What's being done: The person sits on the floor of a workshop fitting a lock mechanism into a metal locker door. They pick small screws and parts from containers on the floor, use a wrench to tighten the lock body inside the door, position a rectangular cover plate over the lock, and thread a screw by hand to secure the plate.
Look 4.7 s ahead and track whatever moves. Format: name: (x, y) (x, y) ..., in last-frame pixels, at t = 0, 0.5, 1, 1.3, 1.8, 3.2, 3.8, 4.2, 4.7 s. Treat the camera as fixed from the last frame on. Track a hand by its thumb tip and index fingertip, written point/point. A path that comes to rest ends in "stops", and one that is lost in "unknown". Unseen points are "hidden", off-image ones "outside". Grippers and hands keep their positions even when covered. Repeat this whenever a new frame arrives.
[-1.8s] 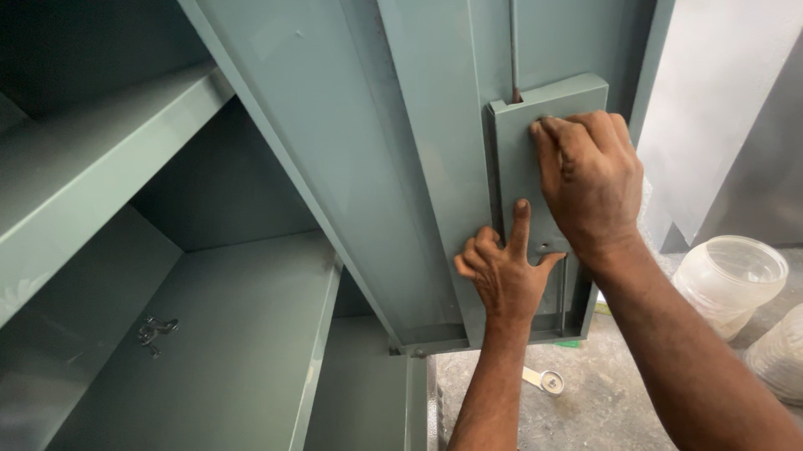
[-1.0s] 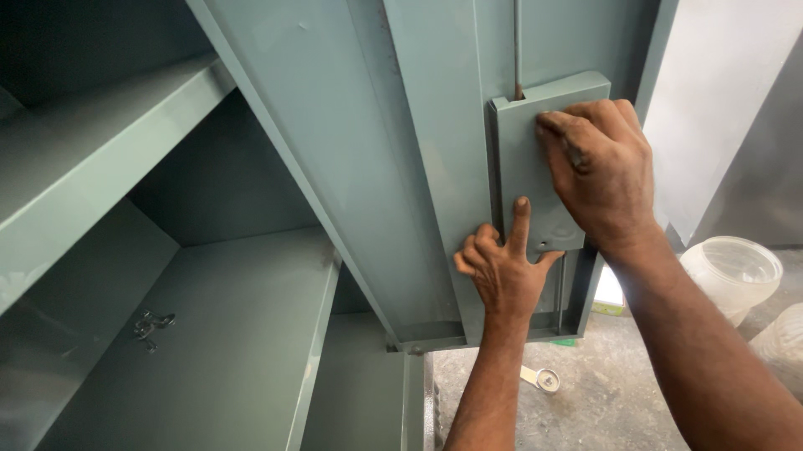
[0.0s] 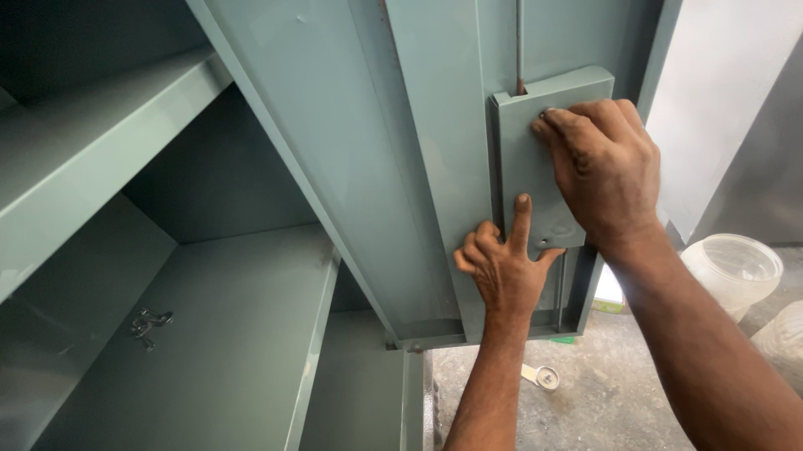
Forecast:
small metal screw: (543, 114) (543, 115) (543, 116) (542, 117) (558, 126) hidden hidden hidden hidden
right hand: (543, 125)/(554, 124) (546, 126)/(555, 123) (542, 124)/(557, 127) (543, 122)/(556, 123) (568, 130)/(572, 133) (547, 122)/(555, 116) (546, 118)/(556, 118) (544, 114)/(564, 127) (550, 124)/(562, 128)

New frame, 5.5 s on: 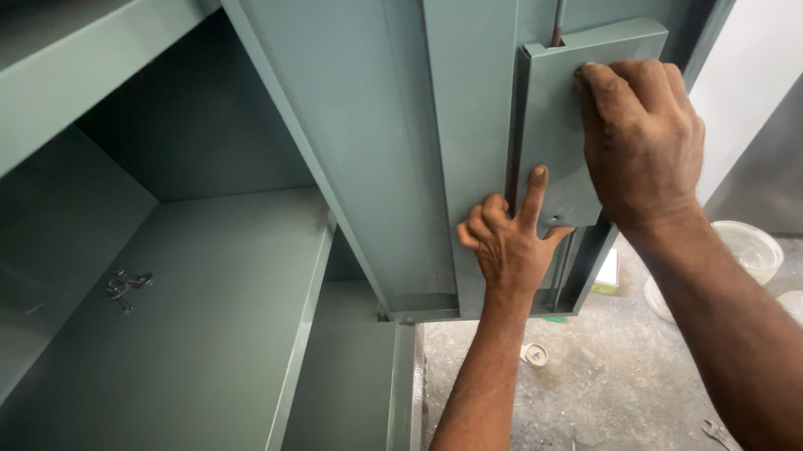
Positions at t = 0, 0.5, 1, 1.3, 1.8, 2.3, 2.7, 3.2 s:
right hand: (587, 85)/(591, 77) (577, 78)/(592, 77) (584, 84)/(590, 72) (578, 80)/(588, 77) (589, 83)/(596, 87) (581, 77)/(603, 92) (585, 87)/(605, 90) (601, 90)/(614, 99)

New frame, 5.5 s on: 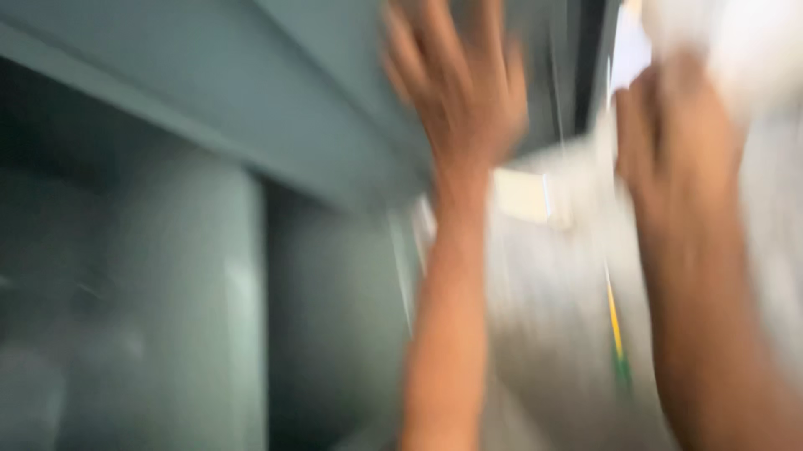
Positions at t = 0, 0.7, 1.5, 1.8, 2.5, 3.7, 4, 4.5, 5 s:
grey-green rectangular cover plate: (483, 25) outside outside outside outside outside outside stops
left hand: (533, 45)/outside (543, 28)/outside (557, 32)/outside (588, 42)/outside (565, 36)/outside (529, 39)/outside (535, 36)/outside stops
right hand: (655, 69)/(652, 37) outside outside outside outside outside outside outside outside

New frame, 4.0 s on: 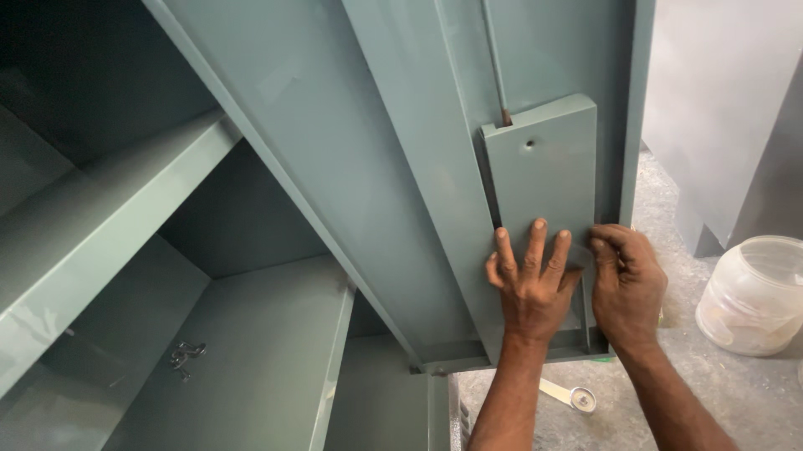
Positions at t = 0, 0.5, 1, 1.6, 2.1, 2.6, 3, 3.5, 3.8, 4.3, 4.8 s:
grey-green rectangular cover plate: (542, 190) (542, 188) (541, 187) (547, 185) (549, 184) (551, 185) (552, 185) stops
right hand: (598, 240)/(597, 231) (599, 239)/(601, 230) (609, 232)/(612, 222) (549, 150)/(548, 147) (541, 148)/(543, 147) (538, 141)/(539, 140) (528, 147)/(543, 145) (534, 150)/(541, 148) (531, 149)/(545, 146) stops

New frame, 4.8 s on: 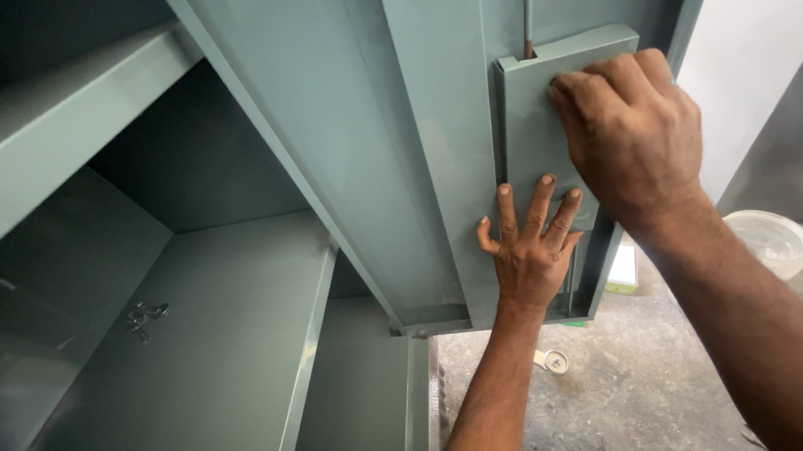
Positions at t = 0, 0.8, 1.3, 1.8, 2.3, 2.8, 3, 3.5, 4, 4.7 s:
small metal screw: hidden (555, 79) (554, 82) (553, 81) (553, 82) (554, 84) (554, 84) (570, 81) (589, 101) (598, 97)
left hand: (579, 234)/(580, 194) (580, 234)/(578, 195) (580, 234)/(578, 196) (583, 233)/(578, 195) (584, 233)/(581, 193) (585, 233)/(580, 192) (585, 234)/(570, 185) (588, 235)/(572, 175) (580, 233)/(562, 173) (579, 233)/(561, 177)
right hand: (555, 92)/(569, 88) (571, 92)/(566, 79) (553, 89)/(566, 86) (562, 90)/(563, 83) (555, 87)/(565, 86) (555, 91)/(564, 85) (555, 89)/(564, 84) (577, 88)/(577, 94) (596, 106)/(607, 98) (604, 107)/(613, 103)

